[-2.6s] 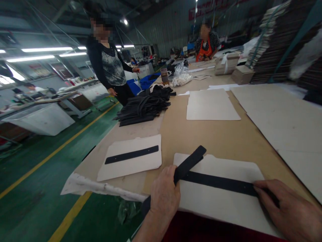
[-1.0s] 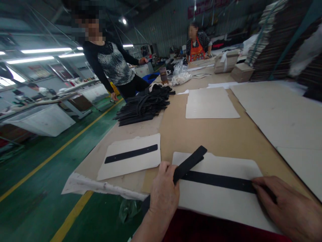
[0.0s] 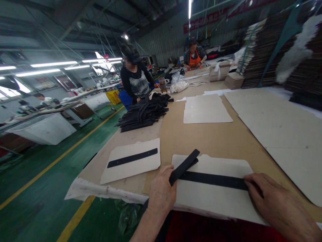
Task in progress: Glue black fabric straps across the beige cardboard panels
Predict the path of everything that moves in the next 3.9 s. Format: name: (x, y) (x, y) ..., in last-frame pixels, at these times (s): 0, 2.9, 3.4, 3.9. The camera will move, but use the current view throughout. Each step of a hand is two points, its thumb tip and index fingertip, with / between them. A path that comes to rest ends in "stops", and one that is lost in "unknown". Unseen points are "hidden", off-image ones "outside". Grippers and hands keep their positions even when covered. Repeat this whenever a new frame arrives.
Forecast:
bundle of black fabric straps: (174, 177) (102, 177) (95, 175) (145, 134)
black fabric strap: (212, 179) (135, 159) (130, 156) (134, 155)
beige cardboard panel: (212, 186) (135, 163) (131, 163) (136, 157)
left hand: (173, 179)/(177, 170) (98, 182)/(107, 168) (101, 185)/(102, 175) (156, 124)/(156, 124)
right hand: (249, 183)/(245, 180) (150, 169)/(146, 163) (148, 176)/(147, 157) (220, 123)/(217, 118)

